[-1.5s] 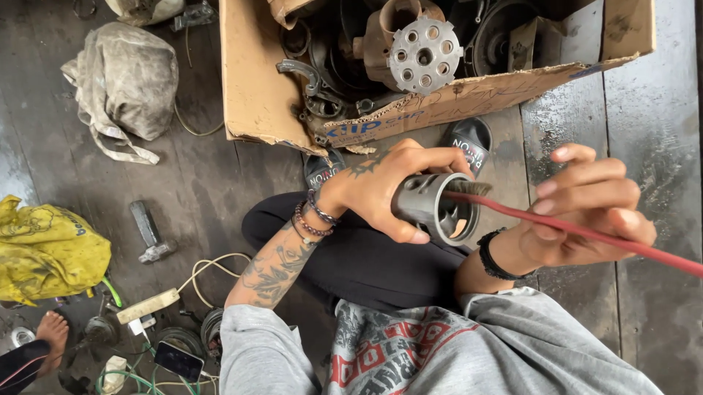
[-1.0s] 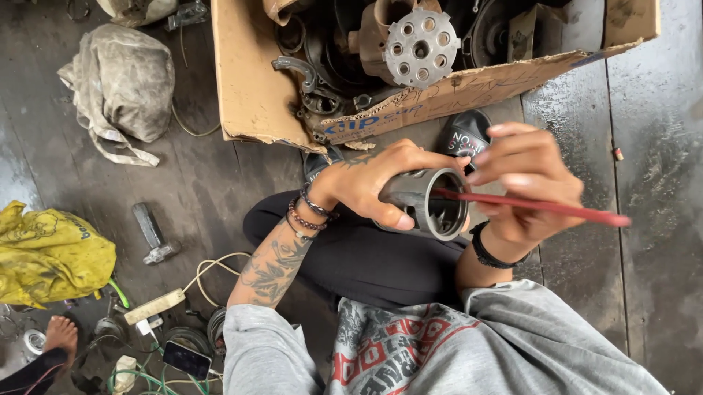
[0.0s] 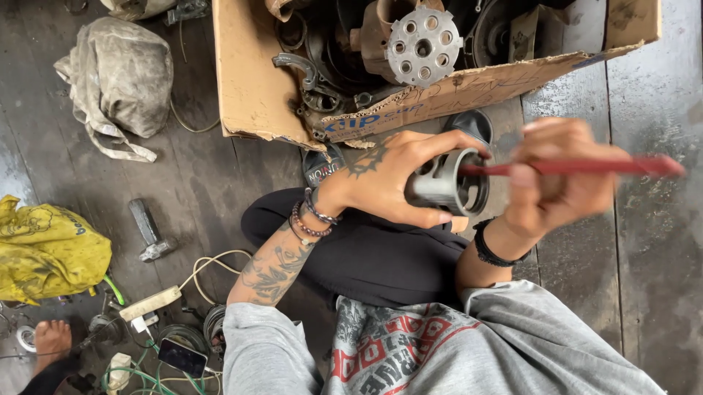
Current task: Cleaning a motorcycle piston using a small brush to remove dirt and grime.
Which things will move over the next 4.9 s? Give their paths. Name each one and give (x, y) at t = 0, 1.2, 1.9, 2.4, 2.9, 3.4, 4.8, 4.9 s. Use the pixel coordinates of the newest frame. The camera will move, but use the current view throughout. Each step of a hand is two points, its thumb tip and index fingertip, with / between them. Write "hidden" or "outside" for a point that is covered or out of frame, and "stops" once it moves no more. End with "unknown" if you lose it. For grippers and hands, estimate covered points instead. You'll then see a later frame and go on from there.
grey metal piston: (450, 182) (397, 237) (362, 255) (361, 260) (361, 264) (360, 260) stops
red-handled wire brush: (569, 168) (591, 168) (491, 229) (481, 242) (485, 241) (486, 225) (502, 219) (495, 224)
left hand: (440, 220)/(478, 153) (421, 257)/(417, 186) (344, 301)/(347, 201) (342, 297)/(350, 202) (337, 297)/(349, 202) (334, 295)/(350, 199) (328, 291)/(354, 196) (327, 291)/(354, 197)
right hand: (528, 162)/(559, 142) (618, 162)/(629, 154) (515, 234)/(490, 229) (503, 234)/(483, 247) (506, 227)/(489, 243) (508, 216)/(489, 232) (552, 227)/(503, 221) (547, 232)/(501, 225)

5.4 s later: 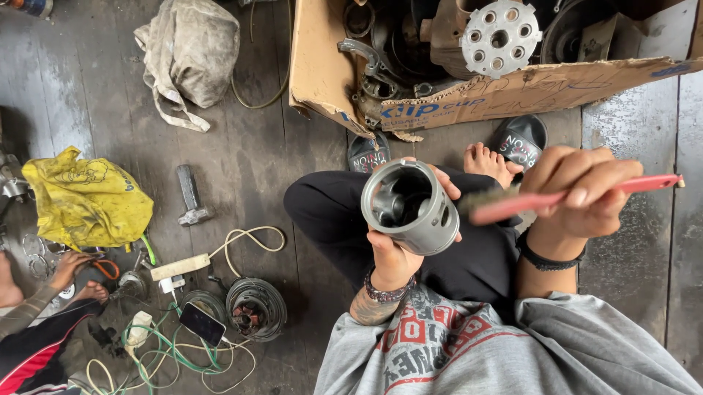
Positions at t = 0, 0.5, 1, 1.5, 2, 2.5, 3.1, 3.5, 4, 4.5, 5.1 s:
grey metal piston: (411, 207) (411, 206) (412, 203) (412, 204) (415, 205) (415, 205) (416, 202) (416, 201) (424, 198) (431, 190) (439, 203)
red-handled wire brush: (571, 197) (564, 192) (556, 196) (547, 196) (575, 189) (567, 196) (569, 197) (556, 194) (564, 199) (559, 204) (551, 208)
left hand: (373, 237)/(410, 156) (370, 233)/(411, 153) (370, 232)/(413, 155) (370, 230)/(417, 152) (378, 233)/(422, 154) (383, 234)/(425, 156) (388, 235)/(427, 157) (390, 236)/(426, 159) (422, 239)/(416, 156) (392, 200)/(426, 139) (405, 215)/(440, 151)
right hand: (605, 188)/(574, 194) (606, 192)/(561, 196) (625, 200)/(558, 199) (598, 192)/(548, 199) (635, 194)/(571, 200) (629, 213)/(559, 206) (649, 213)/(562, 204) (625, 200)/(554, 204) (596, 202)/(562, 198) (583, 206)/(546, 204) (590, 201)/(545, 205)

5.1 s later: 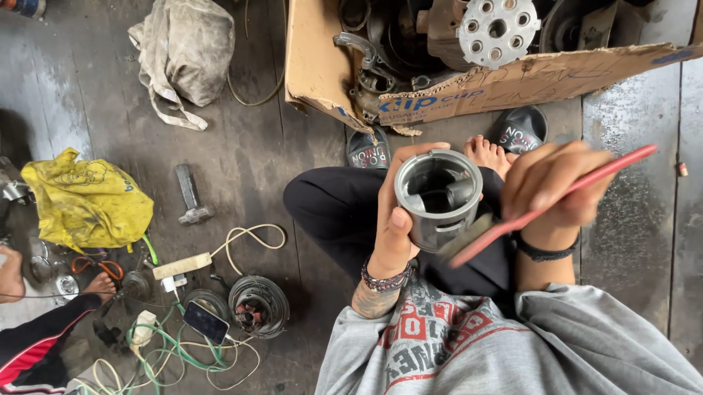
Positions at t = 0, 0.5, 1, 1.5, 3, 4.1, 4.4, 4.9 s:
grey metal piston: (438, 200) (435, 192) (437, 201) (437, 195) (442, 198) (449, 198) (442, 198) (418, 203)
red-handled wire brush: (551, 204) (553, 203) (570, 179) (538, 207) (562, 207) (575, 185) (565, 189) (552, 189)
left hand: (404, 213)/(439, 147) (423, 215)/(421, 142) (414, 222)/(429, 150) (408, 216)/(423, 144) (425, 216)/(444, 147) (442, 217)/(446, 145) (432, 217)/(442, 146) (387, 204)/(423, 147)
right hand: (592, 197)/(545, 201) (599, 194)/(549, 201) (613, 173)/(568, 178) (570, 207)/(536, 203) (587, 206)/(549, 209) (609, 181)/(572, 186) (595, 188)/(553, 196) (573, 188)/(537, 194)

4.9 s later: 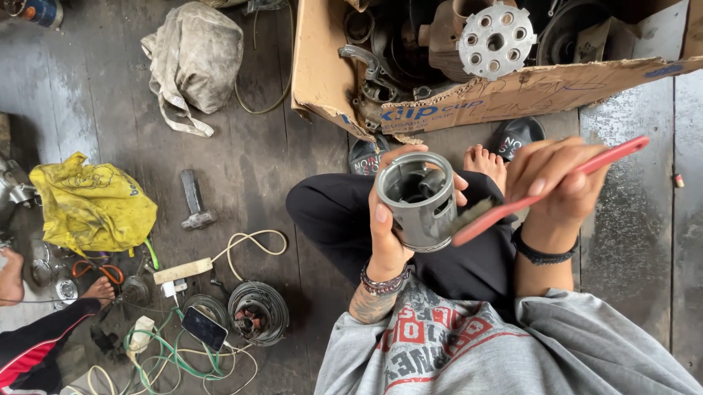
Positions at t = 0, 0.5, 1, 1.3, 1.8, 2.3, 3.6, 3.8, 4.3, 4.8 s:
grey metal piston: (418, 202) (428, 205) (423, 202) (421, 196) (429, 198) (445, 209) (427, 208) (439, 213) (447, 218) (430, 215)
red-handled wire brush: (549, 189) (521, 219) (555, 179) (556, 186) (529, 210) (559, 195) (529, 213) (569, 172) (539, 213) (549, 176)
left hand: (388, 202)/(423, 148) (401, 213)/(428, 153) (384, 213)/(437, 156) (386, 214)/(430, 147) (411, 233)/(427, 152) (419, 230)/(455, 167) (406, 224)/(445, 167) (413, 233)/(451, 174) (415, 233)/(464, 184) (396, 220)/(453, 176)
right hand: (569, 187)/(535, 194) (550, 205)/(516, 217) (576, 171)/(542, 186) (571, 180)/(539, 194) (561, 197)/(527, 207) (596, 179)/(558, 194) (558, 198)/(525, 210) (604, 162)/(570, 175) (580, 189)/(546, 208) (576, 166)/(547, 177)

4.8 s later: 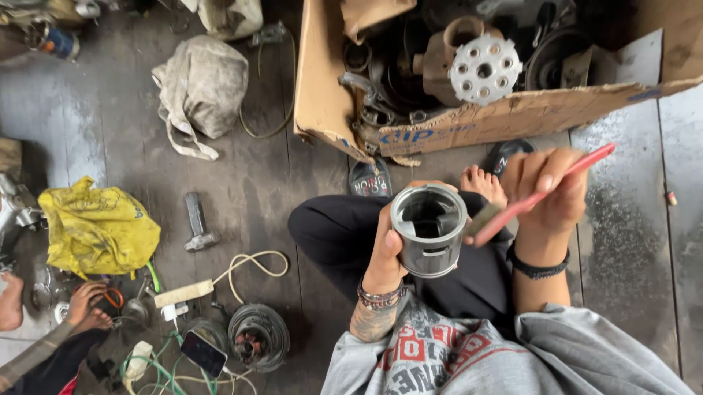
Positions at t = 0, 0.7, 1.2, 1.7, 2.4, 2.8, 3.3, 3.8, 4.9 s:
grey metal piston: (428, 230) (436, 214) (435, 218) (433, 206) (434, 210) (435, 210) (439, 212) (441, 213) (443, 230)
red-handled wire brush: (542, 194) (546, 197) (526, 222) (556, 203) (541, 214) (534, 216) (548, 189) (532, 214) (559, 203)
left hand: (396, 235)/(450, 193) (409, 229)/(433, 175) (435, 247)/(439, 172) (406, 217)/(421, 158) (402, 217)/(426, 161) (403, 216)/(428, 160) (418, 222)/(429, 166) (427, 228)/(431, 166) (407, 225)/(455, 182)
right hand: (567, 186)/(540, 195) (573, 187)/(543, 197) (551, 210)/(523, 220) (584, 200)/(550, 202) (570, 205)/(539, 213) (565, 199)/(530, 216) (582, 173)/(546, 192) (570, 199)/(534, 213) (591, 195)/(552, 212)

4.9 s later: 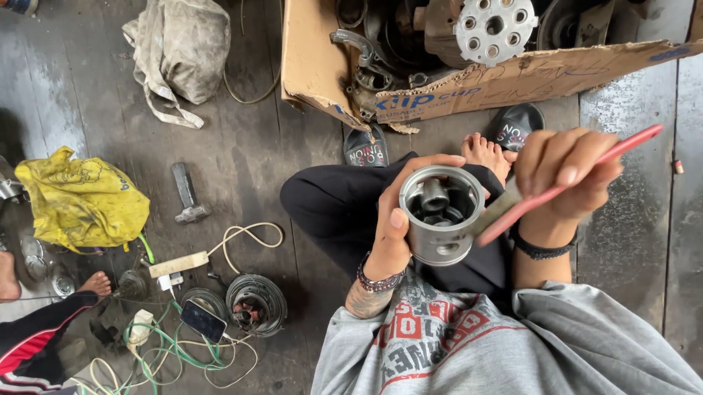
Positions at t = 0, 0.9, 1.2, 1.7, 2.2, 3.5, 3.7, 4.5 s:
grey metal piston: (440, 215) (449, 215) (441, 205) (430, 197) (443, 197) stops
red-handled wire brush: (568, 183) (583, 165) (568, 172) (560, 190) (567, 198) (558, 203) (569, 182) (557, 207)
left hand: (400, 212)/(454, 161) (418, 219)/(457, 162) (442, 240)/(448, 155) (425, 241)/(433, 147) (425, 221)/(436, 140) (434, 228)/(445, 153) (437, 226)/(438, 152) (428, 209)/(433, 141)
right hand: (605, 174)/(560, 193) (626, 152)/(587, 163) (608, 154)/(568, 174) (595, 189)/(551, 196) (598, 188)/(556, 203) (585, 197)/(543, 206) (604, 179)/(557, 193) (584, 201)/(543, 208)

